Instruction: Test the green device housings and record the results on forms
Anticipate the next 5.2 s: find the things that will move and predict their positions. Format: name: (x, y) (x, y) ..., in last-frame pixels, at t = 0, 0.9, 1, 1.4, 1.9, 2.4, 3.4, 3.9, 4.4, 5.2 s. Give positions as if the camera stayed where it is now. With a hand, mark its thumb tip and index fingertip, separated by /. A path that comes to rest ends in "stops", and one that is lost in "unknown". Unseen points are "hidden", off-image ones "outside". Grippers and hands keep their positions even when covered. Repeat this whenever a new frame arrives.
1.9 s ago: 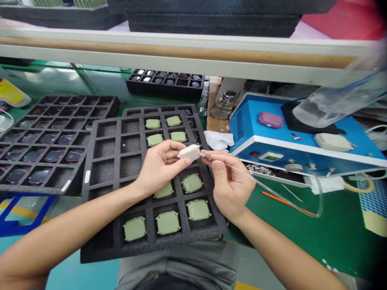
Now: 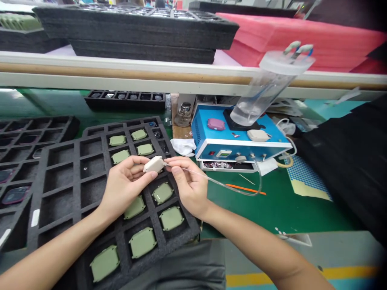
beige device housing: (154, 165) (155, 164) (155, 165) (155, 165) (154, 165) (154, 165) hidden outside outside hidden
clear test tube with nozzle: (218, 183) (218, 183) (218, 184) (217, 183) (217, 183) (217, 183) (189, 162) (190, 166) (192, 170) (208, 184)
left hand: (161, 173)/(153, 164) (161, 173)/(152, 164) (161, 173)/(152, 164) (161, 173)/(152, 164) (161, 174)/(152, 164) (161, 173)/(152, 164) outside outside outside (51, 165)/(60, 158)
right hand: (174, 170)/(168, 166) (174, 170)/(168, 166) (174, 170)/(168, 167) (174, 170)/(168, 167) (173, 170)/(168, 166) (173, 170)/(167, 166) (140, 159)/(134, 155) unknown

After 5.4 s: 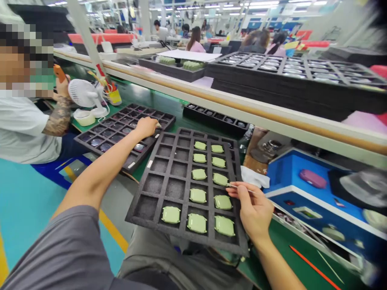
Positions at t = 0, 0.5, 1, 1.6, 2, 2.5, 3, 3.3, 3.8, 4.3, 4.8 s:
beige device housing: (158, 125) (234, 175) (236, 172) (237, 173) (237, 173) (237, 173) (236, 170) stops
clear test tube with nozzle: (287, 216) (311, 227) (306, 225) (304, 221) stops
left hand: (157, 126)/(158, 125) (237, 180)/(234, 172) (241, 177)/(232, 169) (243, 179)/(232, 171) (243, 179)/(233, 171) (243, 180)/(233, 172) (243, 178)/(232, 170) stops
right hand: (240, 186)/(235, 186) (261, 187)/(253, 182) (259, 189)/(253, 183) (259, 189)/(255, 182) (259, 188)/(255, 182) (258, 189)/(254, 182) (256, 185)/(250, 179) stops

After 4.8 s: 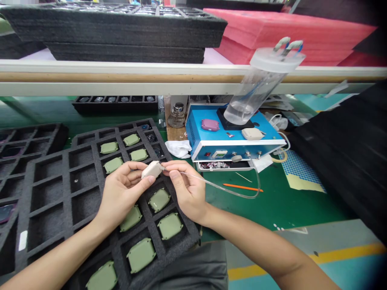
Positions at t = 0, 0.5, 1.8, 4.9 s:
beige device housing: (152, 170) (152, 170) (152, 170) outside
green device housing: (109, 147) (109, 147) (109, 147) (341, 23)
green device housing: (132, 139) (132, 139) (132, 139) outside
green device housing: (113, 164) (113, 164) (113, 164) (367, 49)
green device housing: (139, 155) (139, 155) (139, 155) outside
green device housing: (131, 217) (131, 217) (131, 217) outside
green device housing: (159, 200) (159, 200) (159, 200) outside
green device housing: (141, 255) (141, 255) (141, 255) outside
right hand: (172, 174)/(165, 171) (171, 174)/(164, 171) (172, 174)/(165, 171) outside

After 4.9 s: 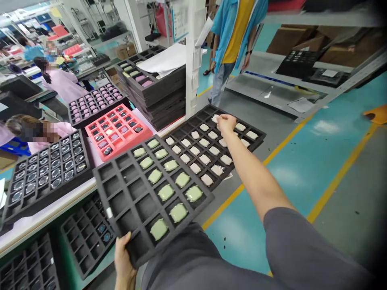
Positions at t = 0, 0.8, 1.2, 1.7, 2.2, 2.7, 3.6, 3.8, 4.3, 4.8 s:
black foam compartment tray: (148, 192) (181, 186) (191, 185) (189, 188) (189, 188) (195, 184) (193, 189) (194, 189) (194, 191) (175, 215)
green device housing: (139, 151) (171, 150) (174, 153) (171, 155) (172, 155) (178, 154) (173, 156) (174, 157) (173, 157) (149, 175)
green device housing: (153, 143) (184, 143) (186, 143) (183, 144) (183, 144) (189, 144) (184, 145) (185, 146) (184, 146) (161, 159)
green device housing: (146, 163) (178, 162) (182, 164) (180, 166) (180, 166) (187, 164) (183, 167) (184, 168) (182, 168) (161, 187)
green device housing: (161, 153) (191, 154) (196, 151) (197, 146) (218, 117) (224, 117) (222, 116) stops
green device housing: (155, 176) (186, 176) (194, 177) (191, 178) (192, 178) (199, 176) (195, 178) (197, 180) (196, 180) (179, 199)
green device housing: (171, 165) (201, 168) (207, 166) (204, 167) (204, 166) (211, 164) (207, 166) (208, 167) (208, 167) (190, 182)
green device housing: (166, 193) (196, 194) (207, 194) (205, 195) (205, 194) (214, 191) (210, 194) (212, 196) (212, 196) (199, 217)
green device housing: (183, 180) (212, 184) (221, 180) (219, 181) (218, 180) (227, 177) (222, 179) (225, 180) (224, 180) (209, 194)
green device housing: (158, 230) (189, 222) (210, 224) (209, 224) (209, 224) (218, 223) (182, 130) (178, 138) stops
green device housing: (178, 213) (208, 213) (224, 211) (223, 212) (223, 210) (232, 207) (229, 210) (232, 211) (232, 213) (222, 232)
green device housing: (194, 193) (222, 197) (235, 191) (233, 192) (233, 190) (242, 187) (238, 190) (240, 190) (239, 190) (227, 203)
left hand: (130, 233)/(127, 232) (162, 206)/(158, 204) (177, 210)/(172, 208) (178, 213)/(172, 212) (180, 213)/(173, 212) (182, 212)/(179, 211) (182, 216)/(178, 216) (183, 217)/(177, 218) (184, 220)/(176, 222) (171, 251)/(159, 248)
right hand: (216, 118)/(216, 117) (216, 124)/(216, 122) (199, 151)/(196, 153) (198, 146)/(196, 144) (219, 117)/(218, 116) (218, 122)/(215, 120) (183, 132)/(182, 130) (178, 137)/(178, 136) (191, 133)/(189, 132) (218, 119)/(220, 117)

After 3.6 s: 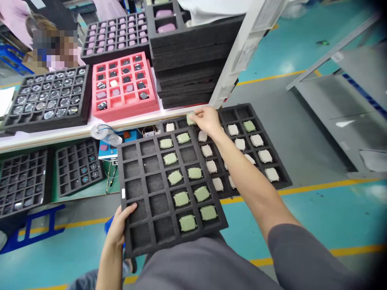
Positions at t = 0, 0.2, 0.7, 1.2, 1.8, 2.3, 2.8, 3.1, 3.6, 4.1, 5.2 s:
beige device housing: (170, 126) (170, 126) (170, 126) (170, 126) (170, 126) (168, 125) (249, 125) stops
black foam compartment tray: (166, 185) (167, 187) (165, 189) (137, 199) (136, 193) (130, 186) (146, 181) (168, 175) (163, 180) (139, 191) (146, 181)
green device housing: (166, 143) (166, 145) (164, 145) (133, 150) (130, 147) (128, 142) (147, 136) (166, 136) (162, 138) (130, 148) (138, 141)
green device housing: (183, 138) (183, 140) (181, 139) (151, 140) (148, 137) (147, 133) (165, 129) (182, 132) (179, 134) (147, 138) (154, 131)
green device housing: (170, 159) (170, 160) (168, 161) (140, 166) (138, 164) (135, 159) (152, 152) (171, 151) (166, 154) (138, 163) (146, 154)
green device housing: (249, 126) (249, 126) (249, 126) (249, 124) (201, 122) stops
green device housing: (175, 177) (175, 180) (174, 180) (149, 186) (147, 184) (143, 179) (158, 172) (176, 169) (172, 172) (147, 181) (155, 170)
green device housing: (194, 172) (195, 175) (193, 175) (170, 176) (168, 174) (164, 170) (180, 164) (196, 165) (180, 167) (167, 169) (173, 161)
green device housing: (181, 198) (182, 201) (180, 202) (160, 209) (157, 206) (152, 201) (166, 193) (183, 190) (181, 175) (169, 129) (171, 128)
green device housing: (201, 193) (203, 196) (201, 196) (181, 197) (178, 194) (174, 190) (187, 185) (203, 184) (198, 190) (179, 188) (183, 176)
green device housing: (191, 118) (184, 124) stops
green device housing: (187, 222) (189, 225) (188, 227) (171, 233) (167, 228) (161, 223) (174, 217) (190, 214) (185, 218) (170, 225) (213, 119)
green device housing: (208, 213) (209, 215) (208, 215) (191, 215) (187, 212) (181, 207) (195, 204) (210, 203) (205, 208) (190, 206) (192, 191)
left hand: (139, 206)/(138, 201) (138, 208)/(137, 202) (136, 212)/(133, 206) (113, 227)/(109, 216) (108, 222)/(106, 213) (104, 213)/(104, 206) (124, 201)/(121, 193) (139, 198)/(137, 193) (132, 203)/(130, 196) (112, 225)/(111, 216) (123, 210)/(121, 204)
right hand: (190, 121)/(192, 118) (184, 123)/(186, 121) (197, 129)/(196, 126) (247, 125)/(251, 122) (175, 127)/(180, 126) (166, 127)/(167, 124) (253, 124)/(255, 122) (213, 155)/(210, 152) (185, 173)/(183, 171) (172, 126)/(173, 125) (214, 120)/(217, 118)

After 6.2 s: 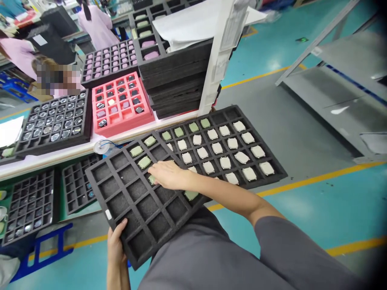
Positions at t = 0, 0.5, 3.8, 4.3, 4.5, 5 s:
black foam compartment tray: (146, 188) (145, 188) (82, 199) (79, 196) stops
green device housing: (136, 151) (137, 151) (93, 177) (88, 176) (87, 175) (95, 176)
green device housing: (149, 141) (148, 141) (91, 177) (94, 172) stops
green device housing: (144, 162) (146, 162) (219, 129) stops
green device housing: (153, 179) hidden (206, 133) stops
green device housing: (169, 167) (169, 167) (97, 193) stops
green device housing: (181, 180) (180, 180) (101, 201) (100, 199) stops
green device housing: (191, 194) (192, 193) (106, 209) (103, 207) stops
left hand: (127, 219)/(123, 214) (128, 219)/(126, 214) (76, 210)/(73, 208) unknown

